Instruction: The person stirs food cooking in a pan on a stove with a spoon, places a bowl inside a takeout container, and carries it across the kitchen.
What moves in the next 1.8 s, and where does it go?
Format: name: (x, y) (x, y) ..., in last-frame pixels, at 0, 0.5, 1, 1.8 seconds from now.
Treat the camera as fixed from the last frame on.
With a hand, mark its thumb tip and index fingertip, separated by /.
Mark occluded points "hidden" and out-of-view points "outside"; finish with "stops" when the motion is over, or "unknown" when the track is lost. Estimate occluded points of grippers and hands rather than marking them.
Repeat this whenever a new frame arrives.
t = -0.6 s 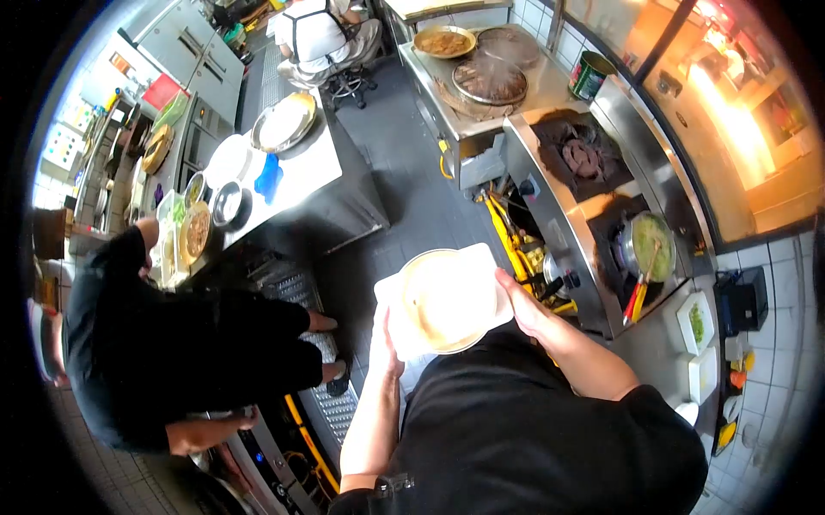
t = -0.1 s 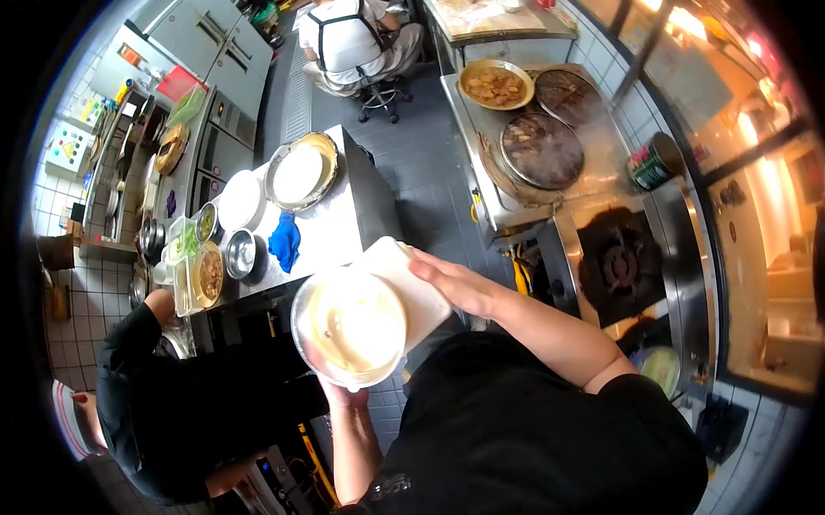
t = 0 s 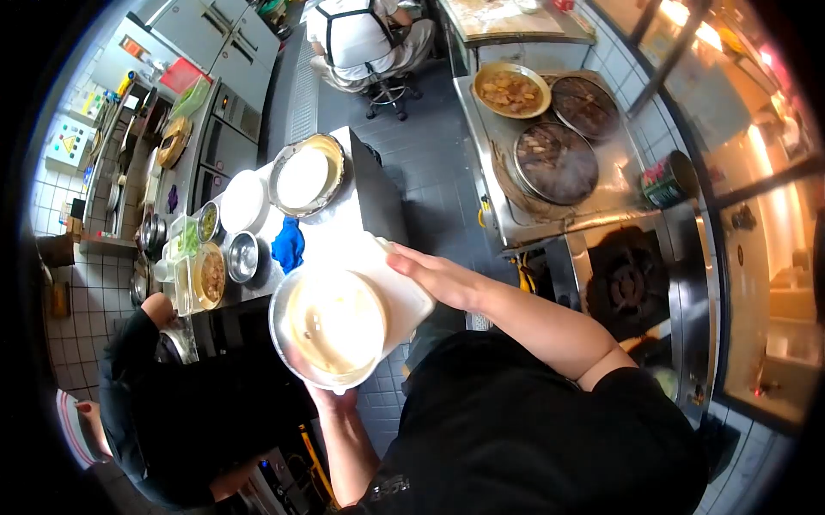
white takeout box stacked with a round plastic bowl: (348, 315) (250, 165) (248, 92) (271, 27)
left hand: (298, 349)/(316, 325) (217, 212)/(231, 205) (223, 123)/(234, 128) (248, 45)/(257, 50)
right hand: (394, 257)/(395, 248) (265, 93)/(278, 124) (260, 45)/(263, 71) (276, 1)/(276, 19)

